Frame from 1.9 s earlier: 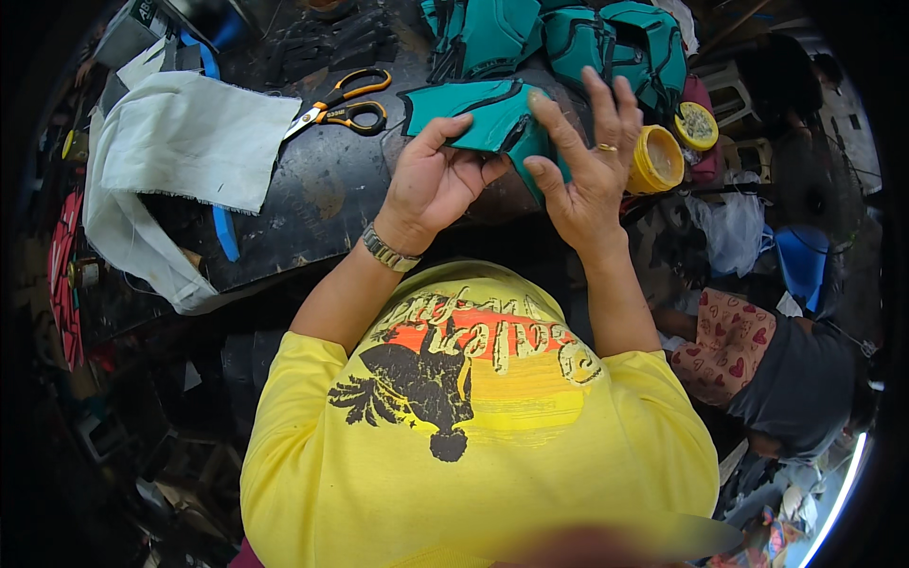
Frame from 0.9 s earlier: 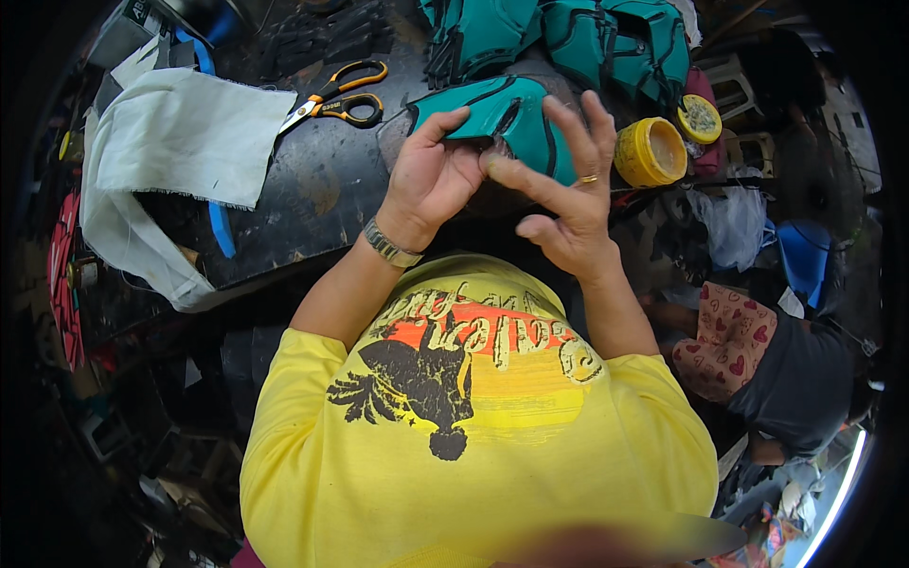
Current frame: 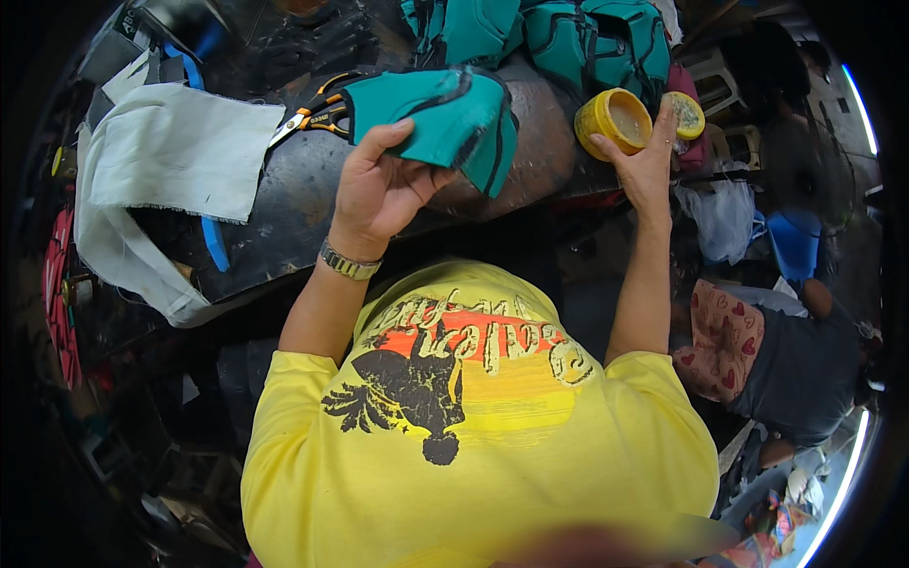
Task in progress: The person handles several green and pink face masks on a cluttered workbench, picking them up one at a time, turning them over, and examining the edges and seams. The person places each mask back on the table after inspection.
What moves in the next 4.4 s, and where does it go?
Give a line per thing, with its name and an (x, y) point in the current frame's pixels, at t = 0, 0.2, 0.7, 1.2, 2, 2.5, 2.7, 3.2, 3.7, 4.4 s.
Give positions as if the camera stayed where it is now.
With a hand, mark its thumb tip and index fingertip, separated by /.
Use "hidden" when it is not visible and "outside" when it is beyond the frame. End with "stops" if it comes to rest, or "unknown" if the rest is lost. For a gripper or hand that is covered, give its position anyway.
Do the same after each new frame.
teal fabric piece with black trim: (443, 116) (448, 114) (426, 67) outside outside stops
teal fabric piece with black trim: (480, 24) (480, 24) (480, 24) (480, 24) (480, 21) (435, 109) (437, 103) (441, 121) (451, 122) (458, 120)
left hand: (387, 121)/(432, 102) (403, 119)/(446, 98) (379, 92)/(431, 71) (387, 125)/(441, 105) (456, 160)/(479, 140) (463, 143)/(451, 99) (433, 125)/(439, 86) (448, 135)/(453, 100) (469, 129)/(484, 101) (432, 116)/(464, 99)
right hand: (595, 138)/(674, 95) (546, 175)/(651, 69) (468, 138)/(527, 3) outside outside (524, 88)/(567, 16) (591, 95)/(581, 73) (638, 97)/(648, 103) (537, 179)/(531, 121) (574, 160)/(552, 142)

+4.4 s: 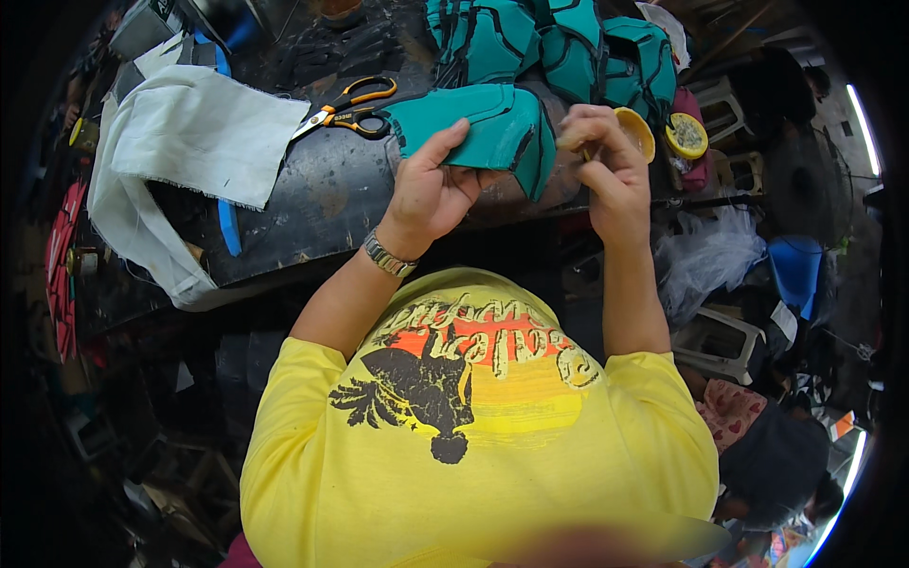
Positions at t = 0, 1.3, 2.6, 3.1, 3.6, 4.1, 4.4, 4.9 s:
teal fabric piece with black trim: (476, 128) (486, 134) (459, 159) (436, 155) (388, 169) (384, 169) (397, 165) (400, 170)
left hand: (453, 121)/(483, 108) (445, 126)/(477, 114) (472, 176)/(475, 135) (439, 170)/(441, 117) (402, 183)/(391, 120) (401, 178)/(396, 118) (388, 170)/(392, 115) (380, 176)/(390, 121)
right hand: (583, 168)/(563, 149) (491, 215)/(491, 149) (521, 171)/(543, 91) (555, 147)/(584, 94) (476, 167)/(464, 144) (454, 181)/(450, 147) (511, 225)/(484, 159) (485, 193)/(458, 170)

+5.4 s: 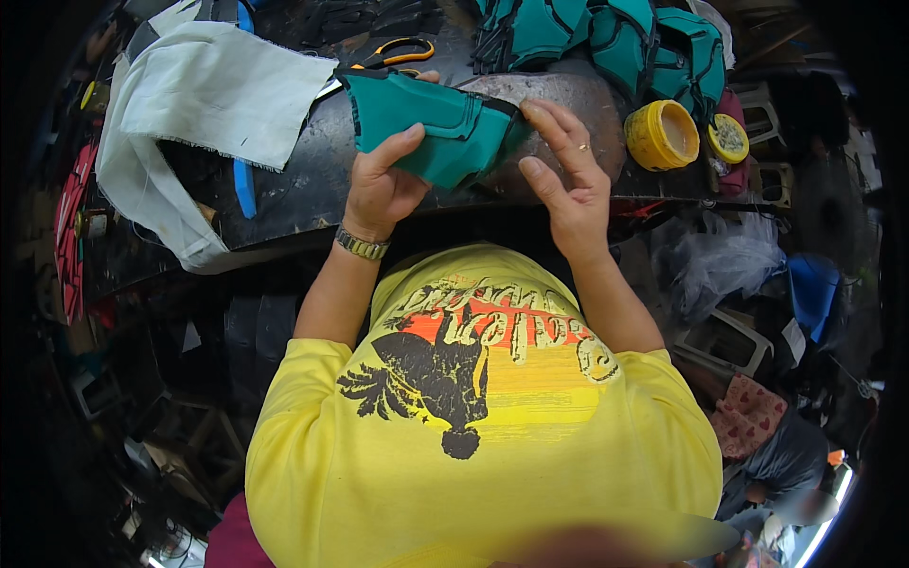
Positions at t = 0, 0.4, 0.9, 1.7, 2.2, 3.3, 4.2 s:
teal fabric piece with black trim: (436, 128) (438, 124) (436, 124) (500, 179) (570, 13) (655, 28) (655, 28)
teal fabric piece with black trim: (545, 26) (545, 26) (545, 26) (545, 26) hidden (546, 16) (531, 99)
left hand: (416, 128)/(429, 80) (398, 119)/(409, 75) (398, 119)/(408, 75) (453, 254)/(492, 228) (452, 147)/(452, 92) (477, 165)/(483, 144) (563, 124)/(563, 105)
right hand: (516, 170)/(521, 115) (508, 188)/(510, 135) (485, 190)/(493, 124) (576, 138)/(578, 95) (648, 71)/(691, 15) outside (668, 117)/(648, 100)

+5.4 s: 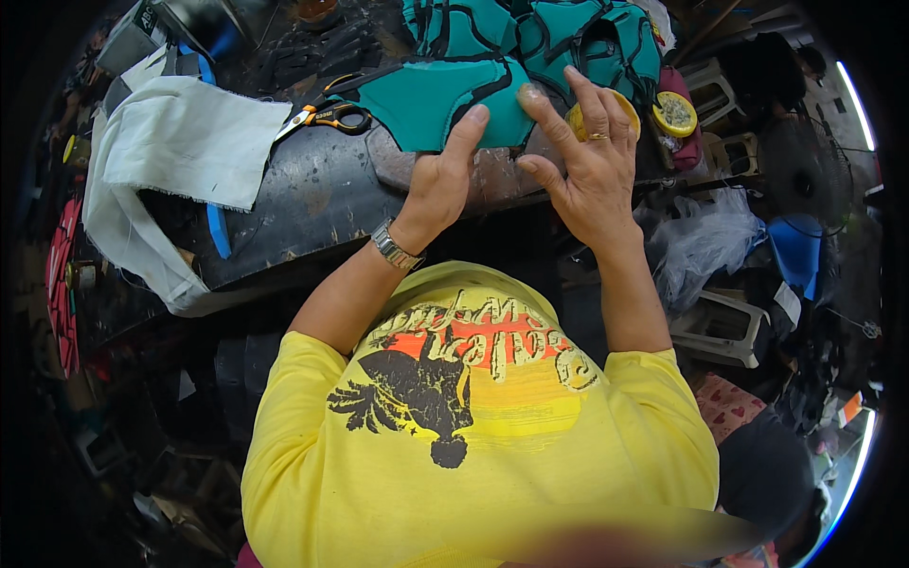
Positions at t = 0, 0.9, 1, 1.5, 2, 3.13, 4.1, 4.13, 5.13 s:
teal fabric piece with black trim: (447, 102) (464, 112) (464, 114) (456, 118) (452, 133) (438, 135) (431, 154) (431, 155) (423, 147)
left hand: (474, 107)/(492, 92) (442, 110)/(481, 99) (440, 109)/(481, 99) (423, 112)/(461, 101) (451, 130)/(459, 108) (463, 159)/(451, 87) (398, 122)/(426, 89) (398, 125)/(426, 91) (390, 120)/(410, 89)
right hand: (515, 161)/(525, 102) (492, 171)/(494, 104) (492, 181)/(488, 119) (474, 195)/(473, 127) (505, 150)/(533, 75) (518, 144)/(514, 127) (517, 161)/(506, 142) (510, 170)/(501, 152) (470, 185)/(475, 143)

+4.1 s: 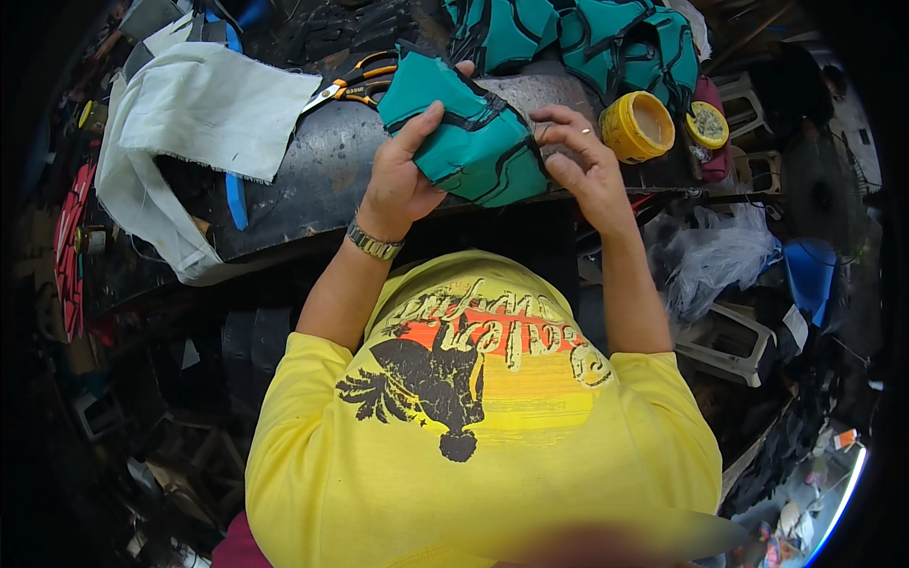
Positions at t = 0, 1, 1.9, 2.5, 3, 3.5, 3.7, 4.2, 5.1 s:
teal fabric piece with black trim: (466, 135) (458, 126) (496, 77) outside (653, 24) (654, 33) stops
teal fabric piece with black trim: (518, 28) (518, 28) (518, 28) (518, 28) (518, 28) (515, 12) (516, 7) (449, 77) (494, 86)
left hand: (436, 101)/(465, 70) (426, 95)/(448, 67) (437, 64)/(487, 56) (417, 27)/(498, 21) (473, 117)/(492, 107) (533, 117)/(544, 108) (551, 133)/(559, 116) (515, 107)/(513, 89) (485, 70)/(502, 63)
right hand: (546, 158)/(537, 139) (503, 169)/(512, 127) (523, 121)/(582, 35) (637, 0)/outside (677, 7)/outside outside outside (564, 80)/(581, 27) (635, 138)/(643, 124)

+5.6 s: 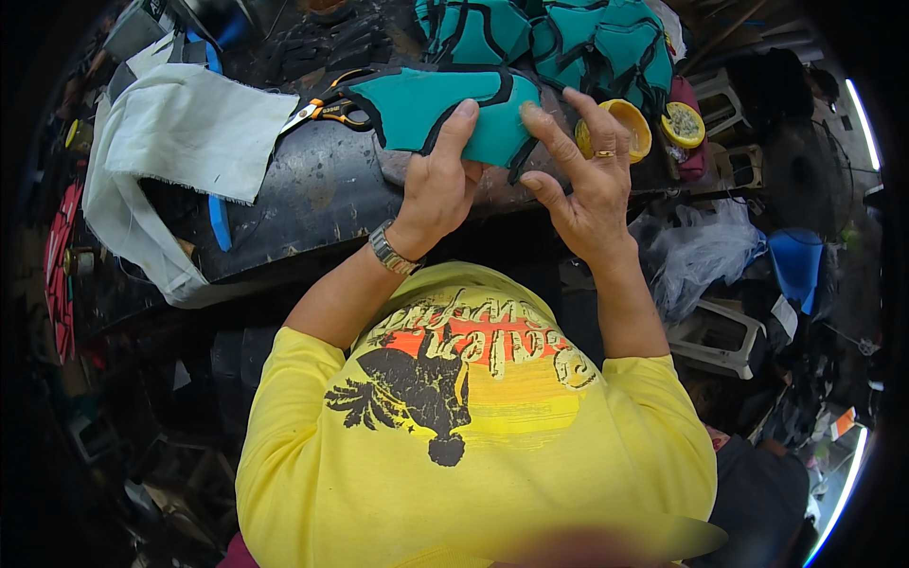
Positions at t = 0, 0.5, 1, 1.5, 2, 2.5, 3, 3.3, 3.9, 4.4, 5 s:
teal fabric piece with black trim: (452, 111) (471, 112) (468, 117) (466, 121) (465, 131) (470, 136) (458, 138) (454, 138) (451, 140) (456, 141) (475, 150)
left hand: (462, 103)/(488, 97) (443, 90)/(480, 84) (434, 100)/(469, 95) (438, 104)/(466, 101) (488, 153)/(481, 117) (490, 163)/(493, 125) (477, 151)/(474, 93) (474, 148)/(470, 93) (460, 133)/(466, 93) (436, 117)/(452, 87) (479, 177)/(484, 142)
right hand: (516, 179)/(525, 119) (574, 177)/(541, 110) (475, 220)/(472, 148) (491, 245)/(476, 170) (517, 157)/(530, 83) (532, 135)/(551, 80) (580, 136)/(569, 112) (521, 161)/(521, 135) (523, 168)/(521, 112) (518, 181)/(555, 88) (535, 148)/(563, 93)

